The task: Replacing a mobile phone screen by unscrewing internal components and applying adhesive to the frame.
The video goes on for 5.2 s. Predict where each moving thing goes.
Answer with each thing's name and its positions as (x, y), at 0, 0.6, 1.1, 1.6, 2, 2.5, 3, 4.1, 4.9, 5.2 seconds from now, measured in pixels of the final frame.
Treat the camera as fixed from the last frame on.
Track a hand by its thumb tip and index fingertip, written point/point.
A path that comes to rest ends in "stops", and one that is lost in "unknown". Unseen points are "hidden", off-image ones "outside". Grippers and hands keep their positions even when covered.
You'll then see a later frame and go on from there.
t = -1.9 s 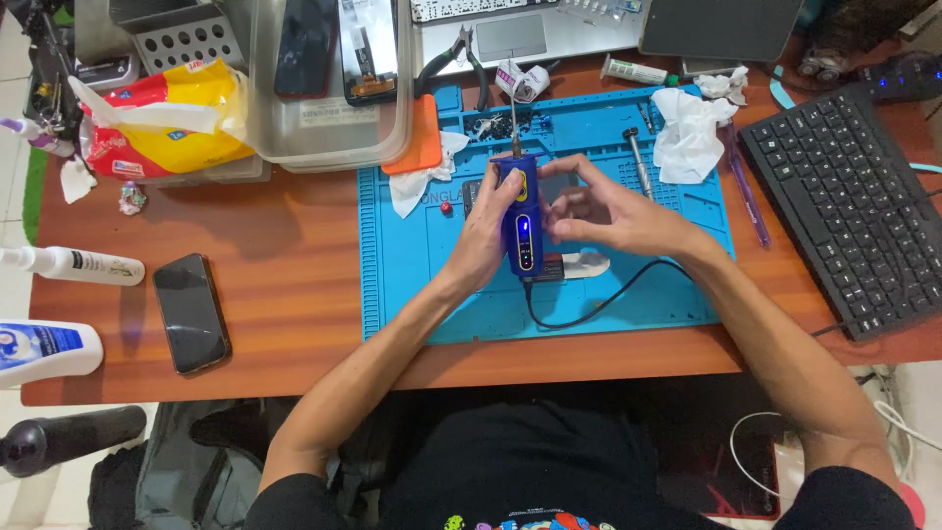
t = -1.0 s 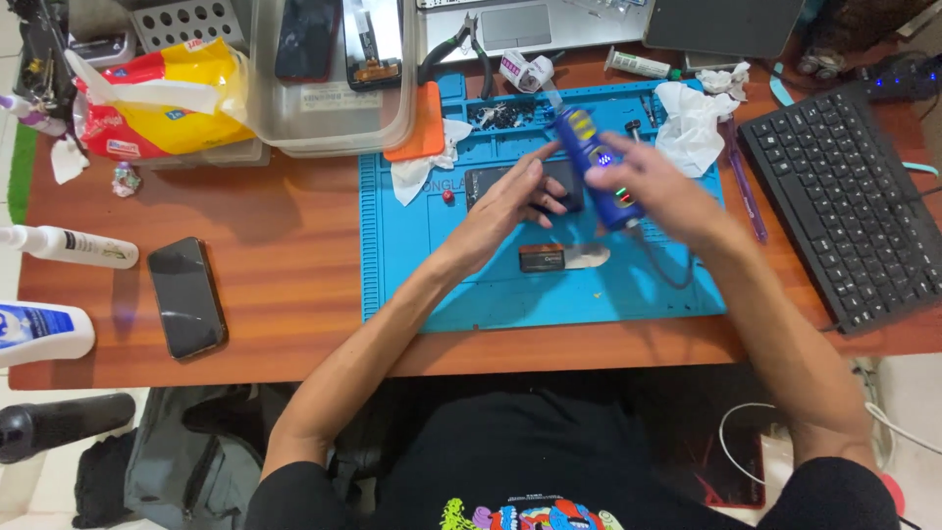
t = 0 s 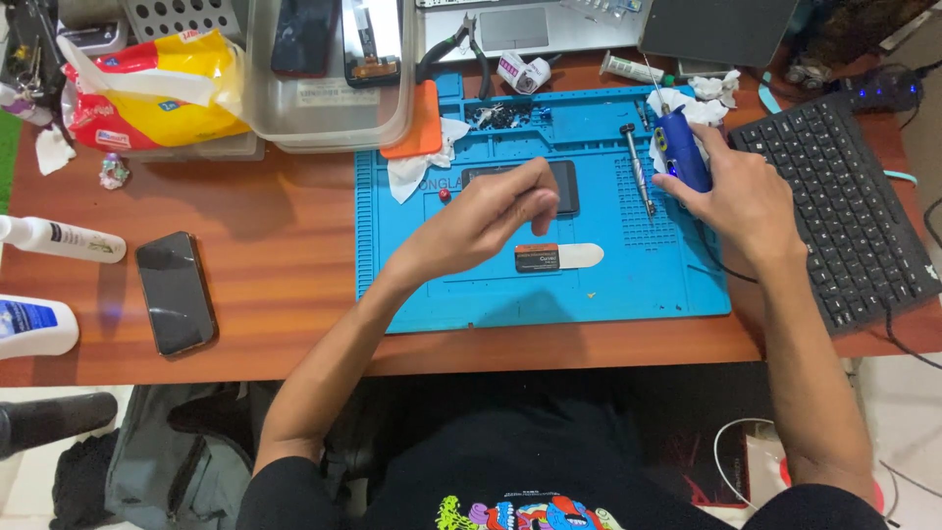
black smartphone: (520, 188) (520, 188) (520, 188) (512, 192) (512, 195) (500, 175) (331, 80) (337, 113) stops
right hand: (658, 182)/(694, 127) (571, 179)/(571, 137) (510, 224)/(504, 173) (524, 224)/(522, 157) (525, 210)/(518, 169) (526, 179)/(519, 155) (390, 82)/(366, 57) (361, 1)/outside (385, 28)/outside (372, 20)/outside

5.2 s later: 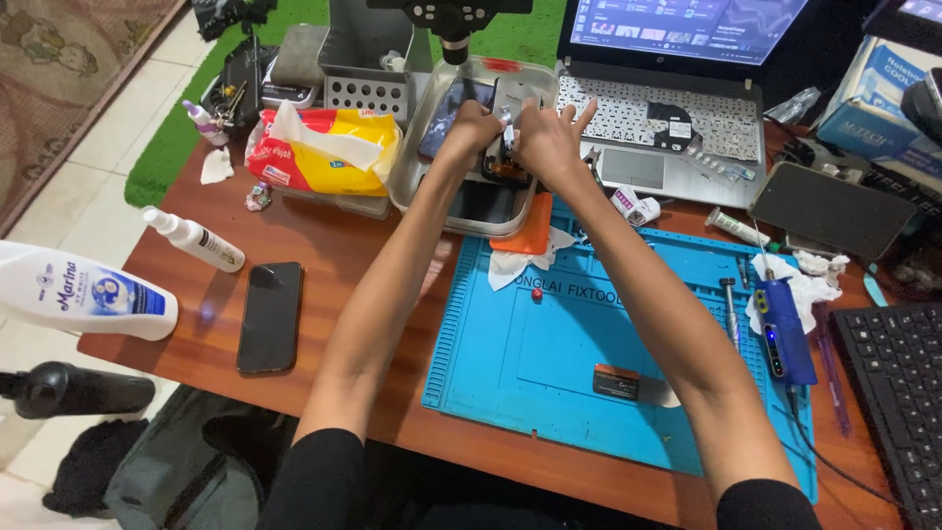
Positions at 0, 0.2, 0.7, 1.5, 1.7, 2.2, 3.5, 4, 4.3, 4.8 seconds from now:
replacement screen with orange flex cable: (511, 130) (509, 126) (507, 122) (619, 203) (638, 254) (629, 282) (637, 286) stops
phone frame with white battery: hidden hidden hidden (621, 210) (641, 261) (631, 288) hidden hidden hidden hidden
left hand: (502, 122)/(499, 123) (505, 124)/(495, 116) (503, 115)/(496, 114) (612, 202)/(591, 188) (630, 256)/(612, 239) (618, 270)/(604, 262) (615, 266)/(599, 269) (624, 277)/(611, 278) (615, 273)/(604, 270) (621, 281)/(600, 276)
right hand: (523, 135)/(529, 120) (515, 134)/(526, 124) (516, 124)/(528, 108) (635, 213)/(648, 167) (653, 271)/(669, 224) (645, 288)/(656, 251) (652, 285)/(655, 257) (650, 283)/(657, 249) (647, 284)/(655, 252) (647, 291)/(649, 260)

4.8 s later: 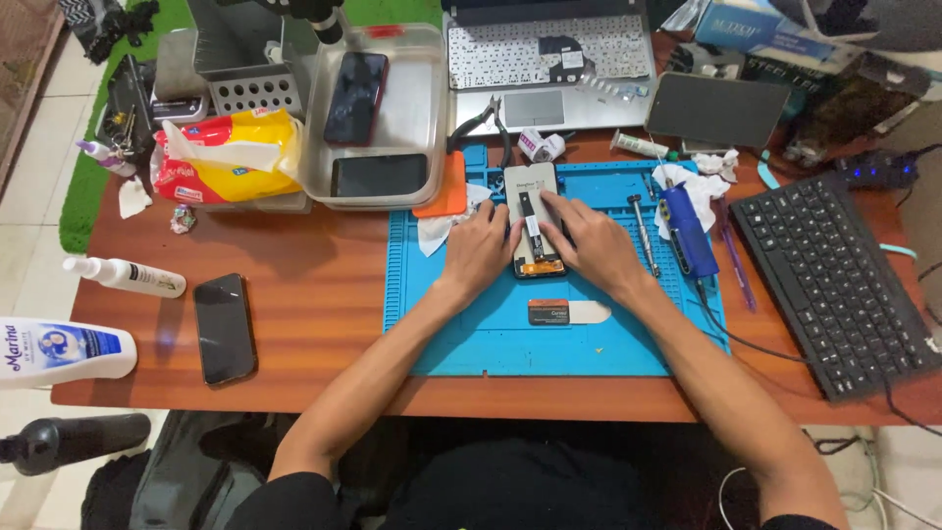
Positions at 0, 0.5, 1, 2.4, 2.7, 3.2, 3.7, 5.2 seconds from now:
left hand: (523, 221)/(506, 220) (509, 228)/(505, 224) (508, 233)/(503, 225) (463, 253)/(466, 245) (497, 230)/(493, 227) (523, 233)/(528, 223) (527, 230)/(527, 212) (523, 225)/(526, 216)
right hand: (542, 225)/(539, 197) (541, 231)/(539, 202) (543, 233)/(538, 204) (545, 225)/(536, 206) (549, 221)/(543, 202) (533, 247)/(523, 232) (562, 211)/(551, 200) (582, 183)/(573, 181)

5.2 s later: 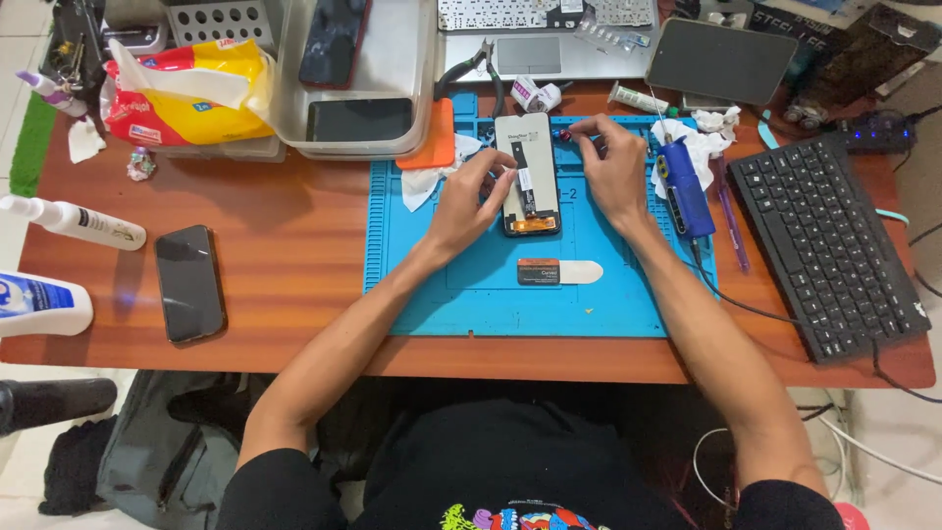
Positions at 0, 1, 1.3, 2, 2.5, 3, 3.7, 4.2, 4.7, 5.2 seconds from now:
small red cap: (573, 137) (567, 143) (523, 173) (546, 169) (532, 177) stops
small blue cap: (564, 135) (529, 162) (517, 171) (509, 167) (519, 175) stops
left hand: (515, 173)/(518, 164) (516, 172)/(520, 164) (522, 181)/(528, 171) (503, 167)/(512, 172) (513, 176)/(518, 184) (516, 175)/(523, 184) stops
right hand: (579, 132)/(570, 129) (559, 148)/(555, 133) (529, 181)/(522, 169) (548, 171)/(550, 165) (536, 182)/(537, 175) (529, 187)/(529, 177) (535, 182)/(538, 170) (532, 185)/(535, 172) (527, 190)/(526, 174) (529, 188)/(525, 173)

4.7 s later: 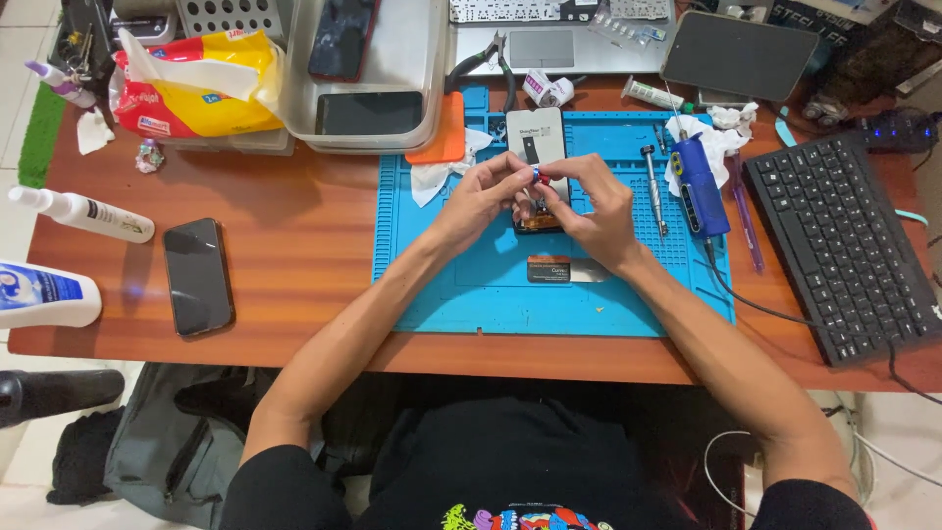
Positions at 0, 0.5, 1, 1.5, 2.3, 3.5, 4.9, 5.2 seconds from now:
replacement screen with orange flex cable: (537, 168) (537, 168) (537, 168) (537, 168) (537, 168) (508, 172) (473, 179) (469, 177)
small red cap: (543, 180) (544, 178) hidden hidden hidden hidden (606, 138) (606, 138)
small blue cap: (536, 174) (537, 172) hidden hidden hidden hidden (610, 132) (610, 132)
left hand: (531, 173)/(536, 179) (535, 175)/(539, 177) (541, 182)/(544, 174) (510, 151)/(515, 159) (503, 164)/(503, 142) (488, 161)/(494, 127) (488, 153)/(482, 144) (515, 173)/(502, 162)
right hand: (539, 186)/(539, 170) (541, 185)/(538, 169) (545, 179)/(540, 162) (605, 130)/(610, 120) (581, 159)/(564, 154) (581, 166)/(554, 154) (565, 163)/(566, 152) (565, 163)/(567, 151)

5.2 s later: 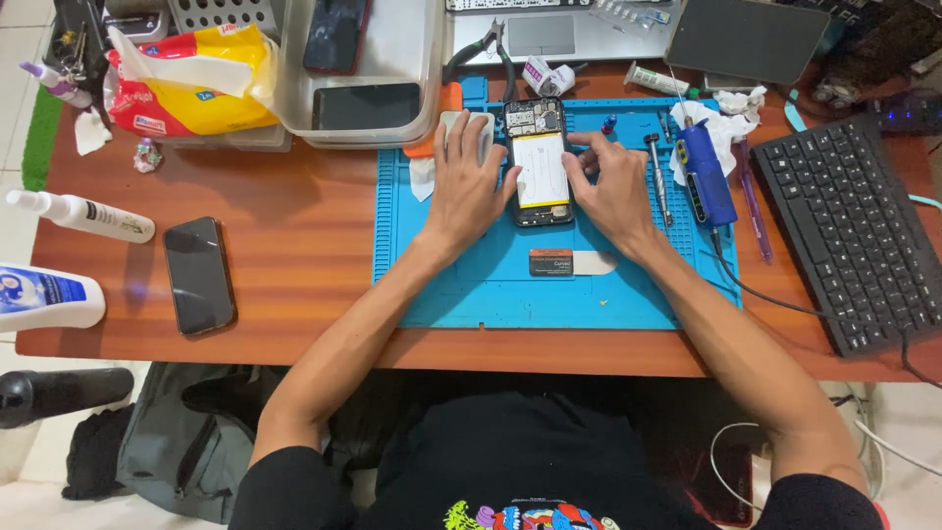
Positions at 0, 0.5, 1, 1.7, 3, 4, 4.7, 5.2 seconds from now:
phone frame with white battery: (540, 163) (545, 163) (570, 151) (593, 143) (571, 172) stops
old screen panel with silver back: hidden hidden (531, 170) (516, 161) (586, 187) (557, 192) (548, 197) (549, 199)
white and purple glue tube: (548, 78) (548, 78) (548, 78) (548, 78) (548, 78) (548, 78) (528, 72) (544, 61)
left hand: (514, 166)/(500, 155) (513, 172)/(503, 163) (516, 174)/(503, 163) (486, 150)/(482, 154) (510, 185)/(545, 156) (521, 192)/(531, 162) (533, 187)/(537, 171) (540, 180)/(542, 151)
right hand: (564, 155)/(567, 142) (575, 156)/(573, 138) (606, 144)/(598, 117) (633, 131)/(618, 104) (599, 147)/(599, 137) (576, 110)/(583, 117) (517, 84)/(536, 75) (551, 97)/(549, 95)

